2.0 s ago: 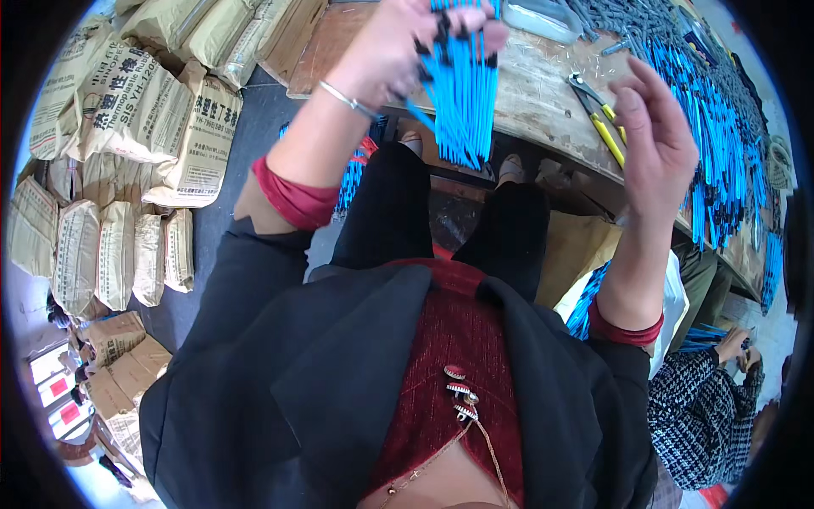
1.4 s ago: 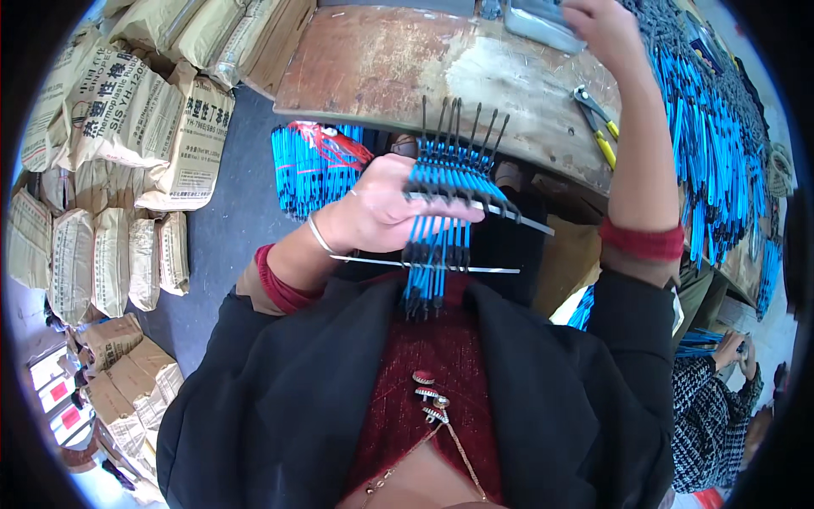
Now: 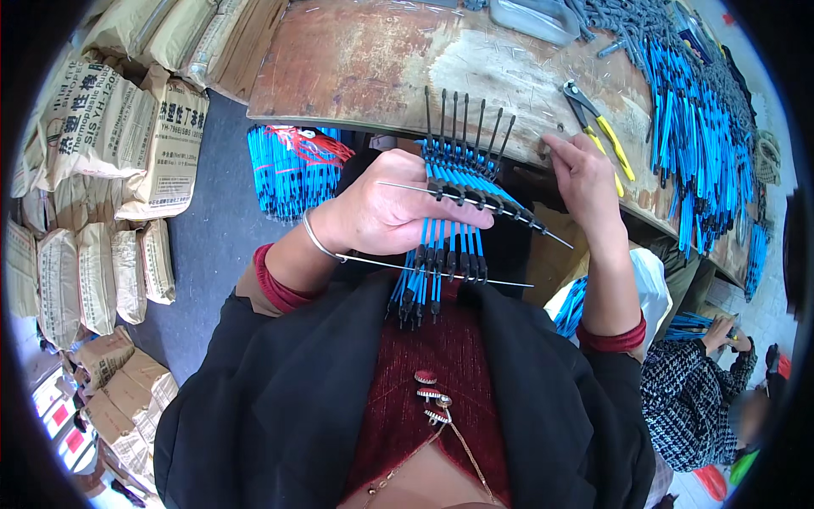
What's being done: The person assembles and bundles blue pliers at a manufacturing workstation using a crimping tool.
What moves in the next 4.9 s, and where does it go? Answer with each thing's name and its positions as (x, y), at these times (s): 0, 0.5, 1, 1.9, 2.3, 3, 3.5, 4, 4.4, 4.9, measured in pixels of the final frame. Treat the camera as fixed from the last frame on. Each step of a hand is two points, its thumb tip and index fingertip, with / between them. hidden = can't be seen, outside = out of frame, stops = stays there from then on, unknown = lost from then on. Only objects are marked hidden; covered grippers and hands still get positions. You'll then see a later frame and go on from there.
bundle of blue and black umbrella ribs: (455, 207) (455, 210) (446, 207) (441, 197) (435, 191) (430, 182) stops
left hand: (449, 222)/(477, 212) (452, 227)/(482, 217) (448, 227)/(474, 221) (449, 219)/(472, 206) (443, 215)/(464, 203) (436, 207)/(459, 205) (441, 212)/(463, 208) (444, 221)/(464, 207) (444, 219)/(464, 207) (440, 211)/(464, 202)
right hand: (556, 152)/(548, 136) (548, 143)/(540, 130) (537, 125)/(527, 112) (529, 114)/(518, 103) (517, 100)/(504, 90) (504, 89)/(479, 71) (505, 97)/(462, 78) (505, 98)/(472, 86) (508, 97)/(487, 90) (502, 93)/(483, 87)

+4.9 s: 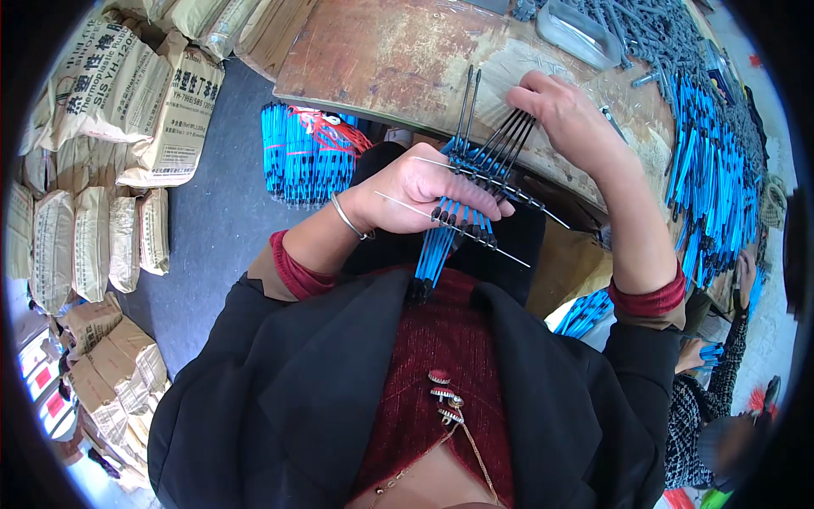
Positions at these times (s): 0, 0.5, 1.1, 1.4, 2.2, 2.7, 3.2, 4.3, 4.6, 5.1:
bundle of blue and black umbrella ribs: (467, 188) (468, 188) (466, 189) (466, 185) (467, 293) (443, 255) (471, 236) (473, 234) (470, 228) (472, 203)
right hand: (540, 109)/(523, 100) (535, 106)/(515, 94) (535, 106)/(511, 92) (532, 103)/(512, 91) (515, 168)/(482, 154) (462, 262)/(440, 246) (454, 236)/(482, 211) (457, 219)/(478, 210) (452, 220)/(473, 202) (458, 201)/(477, 189)

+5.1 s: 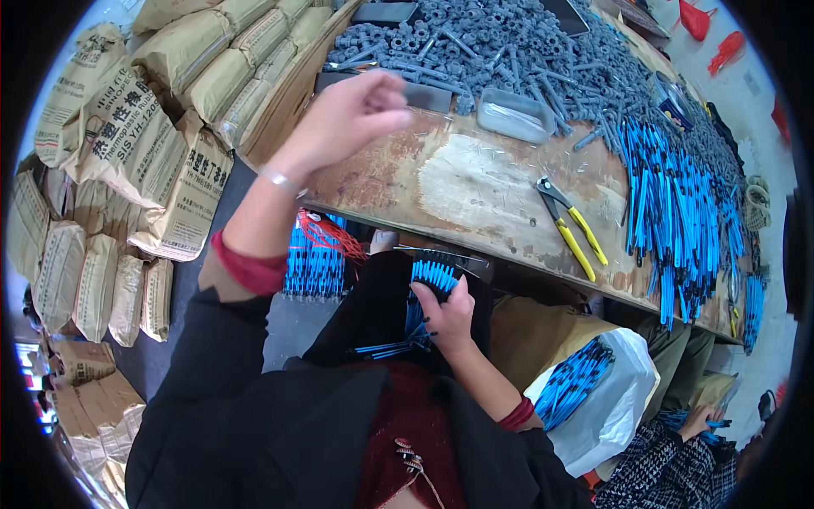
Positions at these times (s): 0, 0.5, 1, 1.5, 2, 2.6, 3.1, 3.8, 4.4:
bundle of blue and black umbrella ribs: (429, 286) (423, 299) (416, 303) (414, 304) (411, 302) (413, 296) (413, 293) (414, 287) (406, 294)
gray plastic umbrella runner: hidden hidden (356, 245) (361, 243) (376, 246) (386, 246) (391, 238) (398, 237) (394, 244)
left hand: (409, 123)/(403, 92) (443, 107)/(431, 95) (352, 248)/(361, 226) (369, 253)/(380, 227) (360, 241)/(380, 215) (378, 246)/(394, 219) (383, 257)/(393, 217) (403, 263)/(399, 213) (394, 261)/(392, 228)
right hand: (415, 285)/(433, 274) (410, 294)/(427, 281) (405, 297)/(420, 282) (404, 297)/(419, 284) (400, 296)/(415, 284) (400, 289)/(417, 281) (402, 284)/(422, 278) (404, 277)/(424, 270) (406, 280)/(418, 274)

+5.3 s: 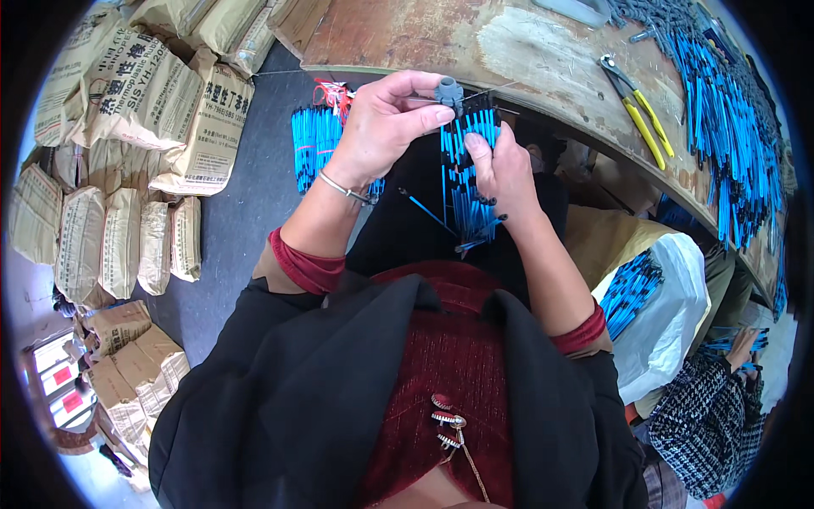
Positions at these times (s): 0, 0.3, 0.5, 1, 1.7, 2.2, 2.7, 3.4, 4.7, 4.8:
bundle of blue and black umbrella ribs: (467, 165) (464, 164) (464, 168) (465, 174) (472, 178) (493, 158) (480, 171) (451, 174) (443, 196) (442, 195)
gray plastic umbrella runner: (449, 95) (446, 100) (448, 105) (451, 116) (466, 118) (505, 80) (482, 99) (433, 111) (412, 114) (411, 114)
left hand: (445, 113)/(447, 83) (439, 115)/(448, 84) (437, 123)/(449, 89) (444, 139)/(459, 100) (456, 134)/(476, 99) (468, 133)/(436, 93) (487, 119)/(465, 88) (439, 130)/(427, 91) (445, 127)/(439, 108) (443, 127)/(435, 108)
right hand: (470, 135)/(479, 131) (462, 140)/(473, 135) (466, 142)/(476, 139) (469, 143)/(464, 158) (476, 150)/(451, 155) (509, 123)/(496, 123) (481, 137)/(479, 135) (452, 145)/(459, 126) (438, 153)/(445, 140) (437, 154)/(443, 140)

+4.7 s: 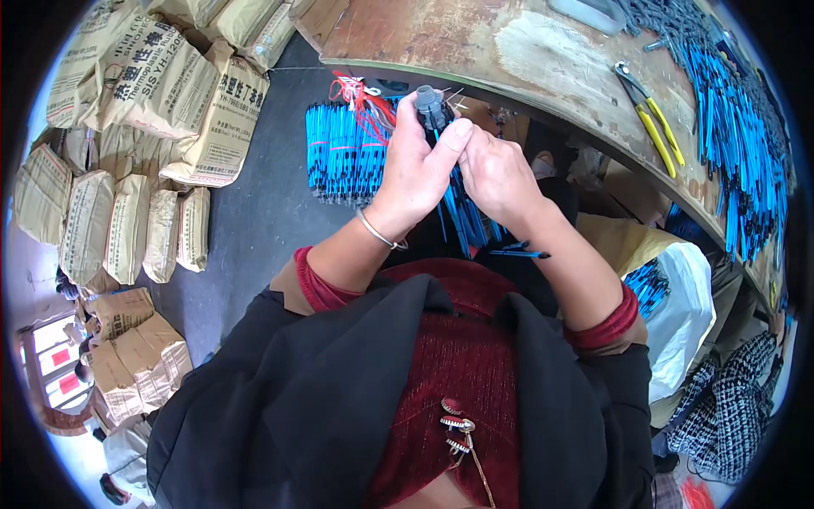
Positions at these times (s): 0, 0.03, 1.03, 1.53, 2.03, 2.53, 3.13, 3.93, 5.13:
bundle of blue and black umbrella ribs: (458, 188) (457, 188) (456, 206) (454, 203) (459, 211) (468, 214) (480, 208) (477, 208) (479, 228)
gray plastic umbrella runner: (431, 106) (430, 105) (426, 128) (429, 128) (439, 133) (450, 147) (469, 135) (481, 136) (507, 163)
yellow-handled pliers: (649, 113) (649, 113) (649, 113) (649, 113) (649, 113) (649, 113) (649, 113) (704, 138) (574, 194)
left hand: (463, 119)/(458, 101) (461, 119)/(454, 101) (461, 146)/(456, 125) (462, 131)/(457, 127) (470, 140)/(467, 134) (484, 160)/(482, 150) (499, 149)/(493, 145) (519, 162)/(515, 146) (540, 219)/(539, 162)
right hand: (455, 146)/(462, 134) (453, 147)/(460, 134) (458, 162)/(457, 159) (463, 173)/(464, 165) (468, 183)/(471, 175) (487, 191)/(488, 182) (510, 187)/(511, 176) (697, 121)/(698, 106) (611, 221)/(593, 177)

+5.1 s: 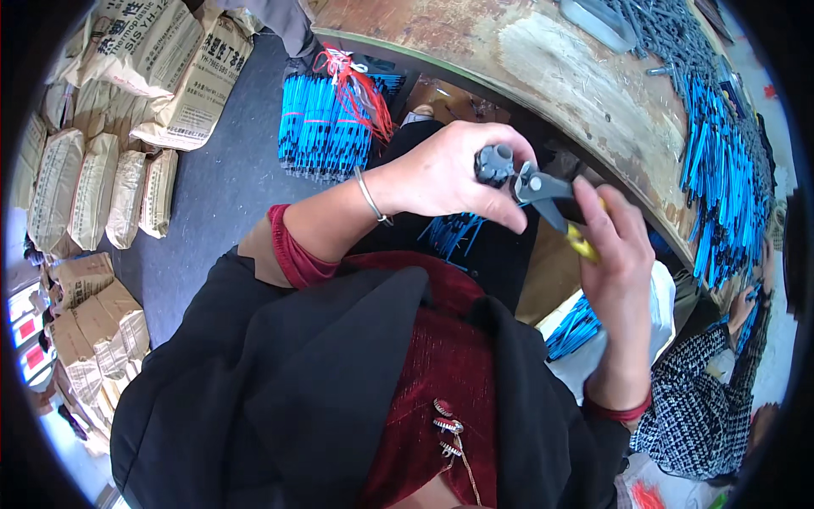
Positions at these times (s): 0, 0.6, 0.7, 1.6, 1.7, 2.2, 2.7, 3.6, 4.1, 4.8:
bundle of blue and black umbrella ribs: (455, 227) (467, 231) (474, 229) (476, 220) (477, 219) (455, 249) (460, 245) (468, 233) (462, 231) (469, 229)
gray plastic umbrella runner: (493, 164) (505, 172) (517, 174) (518, 183) (520, 180) (496, 207) (494, 204) (505, 169) (498, 163) (495, 161)
yellow-handled pliers: (557, 206) (566, 218) (574, 217) (573, 230) (574, 227) (533, 286) (540, 278) (558, 225) (553, 224) (566, 238)
left hand: (520, 227)/(526, 168) (522, 225)/(541, 177) (519, 227)/(549, 187) (499, 190)/(547, 181) (506, 195)/(550, 184) (508, 262)/(531, 222) (501, 257)/(528, 217) (524, 224)/(535, 188) (522, 218)/(525, 188) (518, 215)/(519, 184)
right hand: (588, 236)/(579, 192) (585, 254)/(596, 195) (589, 259)/(599, 199) (592, 271)/(600, 212) (591, 270)/(600, 213) (559, 341)/(520, 301) (559, 344)/(516, 297) (570, 280)/(569, 206) (566, 258)/(563, 223) (560, 267)/(556, 267)

